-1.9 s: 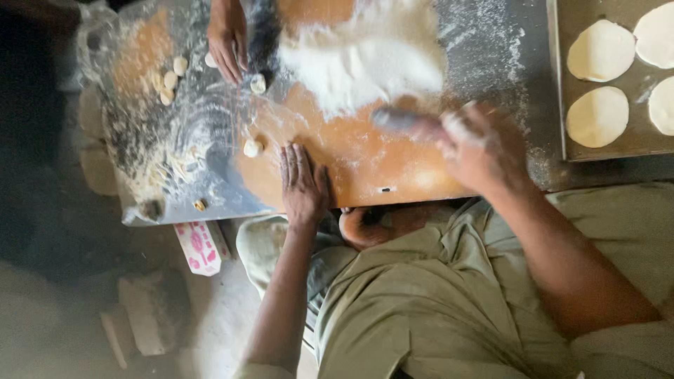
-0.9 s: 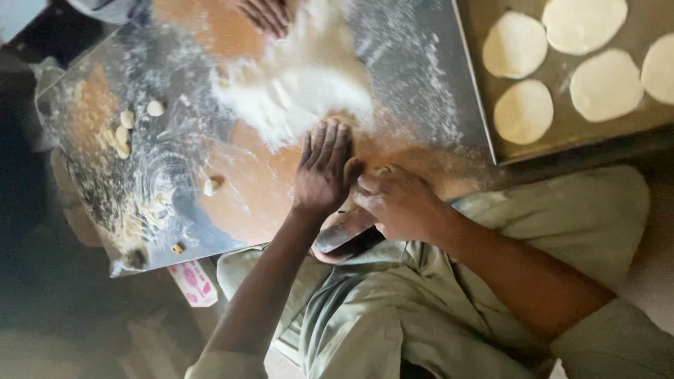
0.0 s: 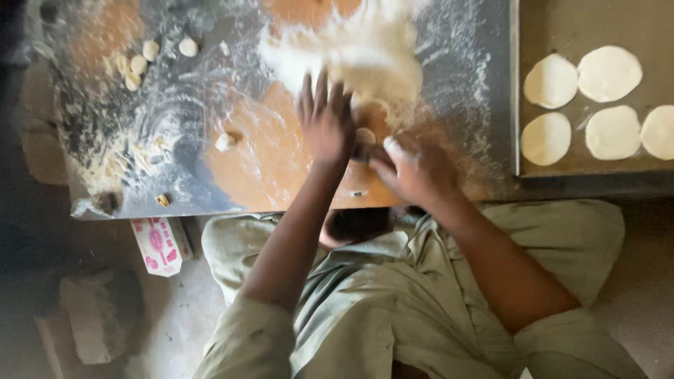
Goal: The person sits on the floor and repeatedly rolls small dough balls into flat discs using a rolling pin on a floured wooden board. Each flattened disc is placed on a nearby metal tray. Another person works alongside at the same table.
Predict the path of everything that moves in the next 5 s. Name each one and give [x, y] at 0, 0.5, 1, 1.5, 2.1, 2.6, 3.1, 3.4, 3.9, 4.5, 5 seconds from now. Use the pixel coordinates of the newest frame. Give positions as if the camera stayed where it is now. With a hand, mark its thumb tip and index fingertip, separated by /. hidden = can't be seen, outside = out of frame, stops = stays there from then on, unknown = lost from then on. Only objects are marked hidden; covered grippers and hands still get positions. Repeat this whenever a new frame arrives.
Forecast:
wooden rolling pin: [375, 155] [368, 184] [369, 169] [368, 200] [374, 197] [406, 126] [375, 207] [372, 205] [375, 194] [373, 179] [355, 175]
dough piece: [364, 138] [352, 155] [359, 157] [472, 128] [666, 78] stops
dough piece: [224, 141] [224, 141] [224, 141] [224, 141] [224, 141] [268, 133] [317, 124] [350, 118] [363, 162] [363, 154] [345, 161]
left hand: [348, 93]/[341, 80] [336, 147]/[329, 148] [345, 130]/[338, 112] [423, 107]/[431, 101] [429, 131]/[447, 109] [292, 188]/[267, 166] [322, 130]/[330, 122] [361, 156]/[353, 121] [363, 184]/[365, 157] [354, 142]/[351, 128] [321, 130]/[315, 128]
right hand: [379, 166]/[391, 149] [384, 199]/[385, 168] [376, 186]/[385, 161] [383, 203]/[371, 183] [375, 209]/[367, 192] [408, 148]/[413, 124] [388, 202]/[381, 185] [384, 211]/[380, 188] [382, 206]/[385, 179] [388, 188]/[389, 163] [366, 188]/[375, 165]

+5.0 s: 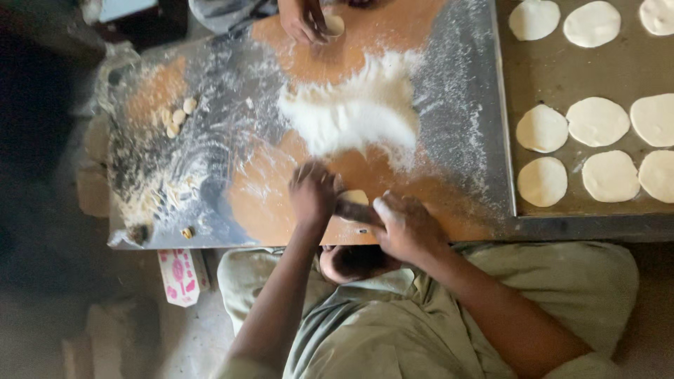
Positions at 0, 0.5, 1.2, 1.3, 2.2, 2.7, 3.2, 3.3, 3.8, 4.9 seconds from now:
wooden rolling pin: [363, 214] [364, 233] hidden hidden [431, 195] [397, 193] [428, 176] [421, 176] [385, 236] [385, 217]
dough piece: [354, 201] [358, 206] [537, 84] stops
dough piece: hidden hidden hidden hidden hidden hidden hidden [288, 187] hidden [376, 194]
left hand: [333, 173]/[328, 171] [343, 214]/[345, 195] [520, 144]/[531, 119] [476, 172]/[485, 146] [206, 122]/[182, 123] [273, 174]/[265, 170] [292, 200]/[289, 190] [285, 185]/[283, 178] [394, 187]/[396, 156] [365, 192]/[363, 169]
right hand: [373, 227]/[381, 205] [382, 242]/[378, 218] [390, 241]/[382, 230] [392, 236]/[386, 224] [420, 209]/[443, 183] [396, 209]/[411, 181] [420, 190]/[436, 172] [415, 194]/[430, 179] [404, 240]/[389, 224] [407, 228]/[403, 201]

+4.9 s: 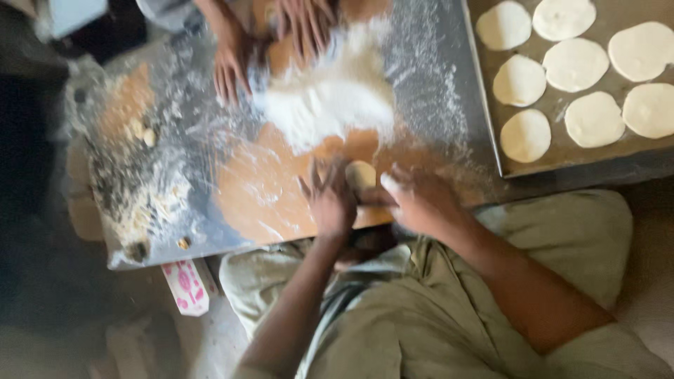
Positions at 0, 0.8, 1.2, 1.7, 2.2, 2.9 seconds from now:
wooden rolling pin: [373, 197] [369, 185] [369, 212] hidden hidden [373, 193]
dough piece: [360, 175] [355, 187] [352, 188] [629, 16] [648, 2] [648, 2]
left hand: [350, 174]/[343, 151] [334, 145]/[331, 133] [344, 179]/[343, 172] [603, 47]/[622, 3] [386, 163]/[388, 149] [381, 191]/[373, 175]
right hand: [396, 205]/[388, 178] [377, 201]/[382, 175] [391, 213]/[375, 198] [373, 216]/[368, 209] [370, 213]/[366, 199] outside

